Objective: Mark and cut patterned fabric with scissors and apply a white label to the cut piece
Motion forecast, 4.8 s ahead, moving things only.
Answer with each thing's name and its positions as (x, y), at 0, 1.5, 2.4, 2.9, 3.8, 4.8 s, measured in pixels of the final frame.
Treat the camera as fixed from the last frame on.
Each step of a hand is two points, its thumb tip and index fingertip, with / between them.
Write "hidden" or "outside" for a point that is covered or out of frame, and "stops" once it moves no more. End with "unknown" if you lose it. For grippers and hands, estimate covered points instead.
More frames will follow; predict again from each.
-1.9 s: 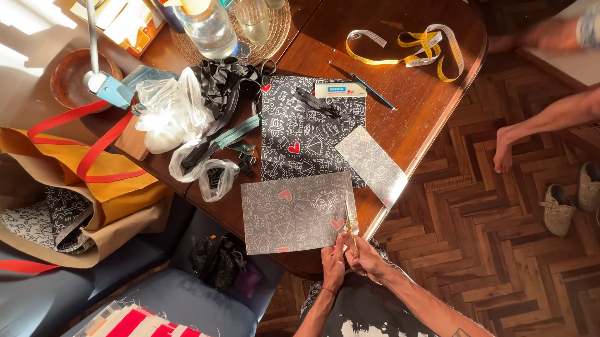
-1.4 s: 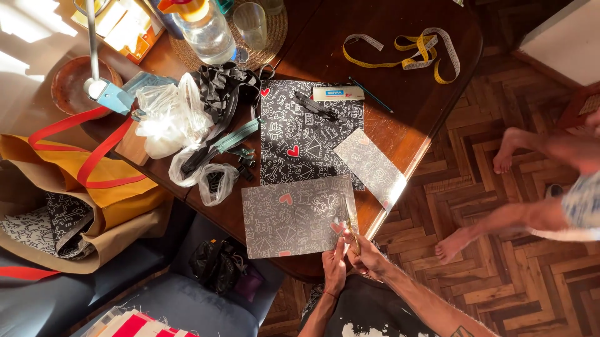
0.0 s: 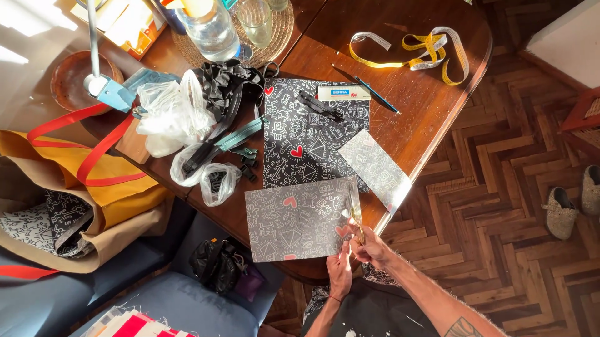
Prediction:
gold-handled scissors: (356, 218) (354, 206) (344, 267) (325, 283) (318, 275) (319, 274)
left hand: (347, 243)/(341, 266) (347, 243)/(341, 268) (273, 264)/(272, 273) (281, 252)/(277, 253) (303, 247)/(299, 254) (305, 247)/(303, 254)
right hand: (353, 252)/(342, 221) (349, 230)/(346, 204) (347, 281)/(357, 289) (327, 295)/(333, 305) (314, 285)/(316, 294) (317, 283)/(313, 294)

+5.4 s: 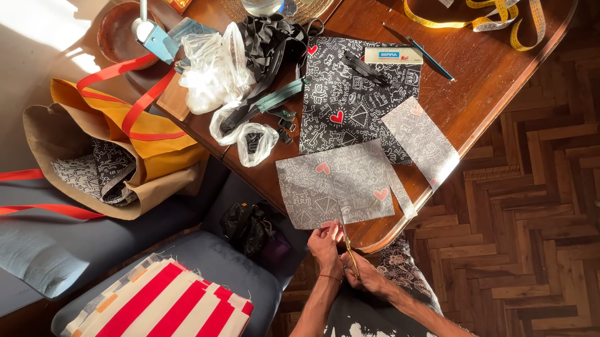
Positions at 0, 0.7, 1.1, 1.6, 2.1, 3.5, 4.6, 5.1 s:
gold-handled scissors: (349, 247) (348, 241) (348, 235) (347, 231) (346, 230) (345, 224) (343, 208) (340, 204)
right hand: (342, 256)/(345, 266) (343, 247)/(345, 259) (341, 241)/(343, 253) (344, 237)/(338, 248) (342, 234)/(327, 231) (342, 230)/(330, 229) (343, 217)/(330, 235) (339, 214)/(334, 225)

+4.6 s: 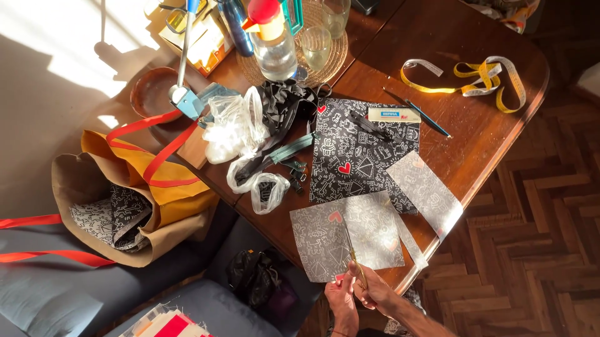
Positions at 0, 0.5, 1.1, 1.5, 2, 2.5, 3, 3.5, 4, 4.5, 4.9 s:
gold-handled scissors: (354, 256) (350, 253) (350, 249) (349, 246) (348, 240) (346, 236) (346, 230) (428, 184) (428, 151) (432, 160) (432, 160)
patterned fabric panel with two hearts: (343, 236) (342, 235) (342, 237) (338, 240) (333, 239) (328, 242) (321, 243) (316, 241) (297, 257) (314, 241) (314, 242)
narrow fabric strip: (411, 242) (411, 242) (411, 242) (411, 242) (411, 242) (411, 242) (411, 242) (411, 242) (411, 242) (427, 271) outside
left hand: (349, 269)/(345, 283) (351, 268)/(344, 281) (352, 270)/(349, 280) (353, 271)/(351, 280) (355, 269)/(355, 282) (355, 271)/(355, 279) (352, 269)/(353, 273) (329, 266)/(342, 274) (314, 284)/(309, 268) (346, 270)/(327, 257) (322, 273)/(305, 260)
right hand: (355, 266)/(342, 285) (351, 263)/(345, 274) (347, 259)/(342, 266) (348, 254)/(341, 260) (349, 247)/(342, 254) (345, 245)/(340, 254) (340, 237)/(342, 246) (426, 196)/(428, 203) (430, 169)/(433, 158) (402, 239)/(399, 231) (384, 258)/(369, 240)

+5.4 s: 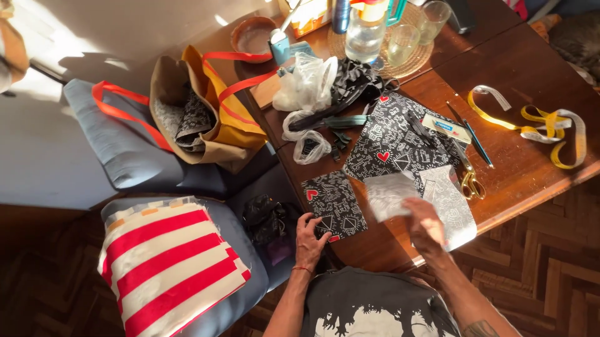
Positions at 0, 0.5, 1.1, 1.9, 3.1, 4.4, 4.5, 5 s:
patterned fabric panel with two hearts: (334, 205) (334, 201) (341, 213) (341, 212) (339, 210) (321, 207) (354, 217) (356, 219)
patterned fabric panel with one heart: (391, 195) (362, 225) (386, 224) (384, 215) (385, 213) (367, 217) (379, 217) hidden
left hand: (332, 234)/(322, 218) (337, 241)/(330, 225) (333, 242)/(323, 224) (337, 242)/(318, 221) (321, 237)/(308, 224) (321, 239)/(316, 234) (340, 245)/(334, 237) (346, 251)/(342, 248)
right hand: (406, 213)/(401, 205) (380, 241)/(375, 235) (396, 191)/(392, 173) (381, 248)/(386, 230) (374, 251)/(367, 229) (372, 237)/(366, 227) (382, 223)/(377, 221) (376, 228)/(381, 227)

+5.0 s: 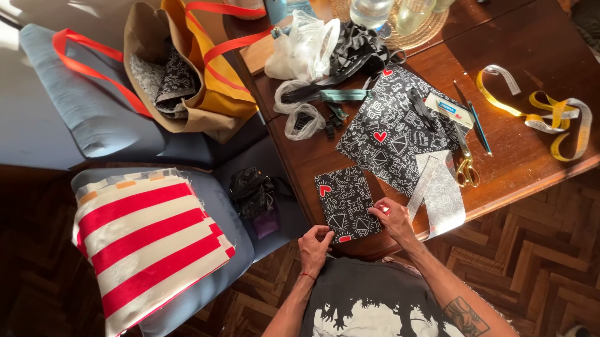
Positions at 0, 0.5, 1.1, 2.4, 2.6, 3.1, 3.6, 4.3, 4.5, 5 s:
black zipper: (422, 111) (422, 111) (422, 111) (371, 127) (362, 159) (347, 180) (344, 181) (346, 180) (344, 178) (349, 185)
left hand: (334, 232)/(330, 228) (334, 231)/(327, 231) (326, 203)/(315, 187) (327, 198)/(320, 186) (345, 190)/(335, 179) (326, 191)/(331, 196) (324, 191)/(318, 194) (323, 190)/(322, 182) (325, 192)/(324, 186) (353, 186)/(350, 183)
right hand: (366, 210)/(371, 208) (366, 207)/(375, 209) (425, 130)/(438, 126) (374, 137)/(381, 128) (357, 158)/(363, 157) (372, 173)/(374, 177) (365, 180)/(374, 179) (367, 178)/(370, 170) (366, 175)/(368, 172) (351, 191)/(349, 170)

